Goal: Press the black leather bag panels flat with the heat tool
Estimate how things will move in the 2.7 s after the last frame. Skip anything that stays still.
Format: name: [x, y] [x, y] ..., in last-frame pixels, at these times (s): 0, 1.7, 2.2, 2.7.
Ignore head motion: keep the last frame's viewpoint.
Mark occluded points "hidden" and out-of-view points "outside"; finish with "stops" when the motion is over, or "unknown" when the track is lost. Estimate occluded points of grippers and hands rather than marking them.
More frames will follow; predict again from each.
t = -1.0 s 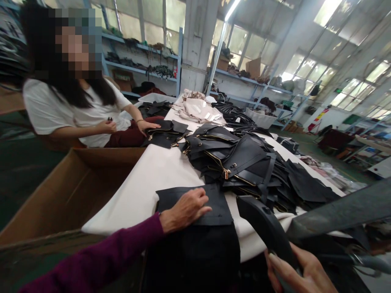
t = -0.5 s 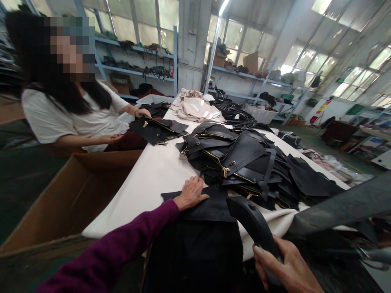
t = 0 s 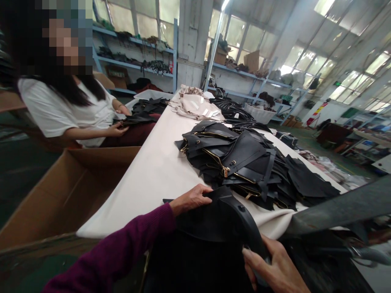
black leather bag panel with zipper: hidden [164, 206] [158, 216] [156, 211]

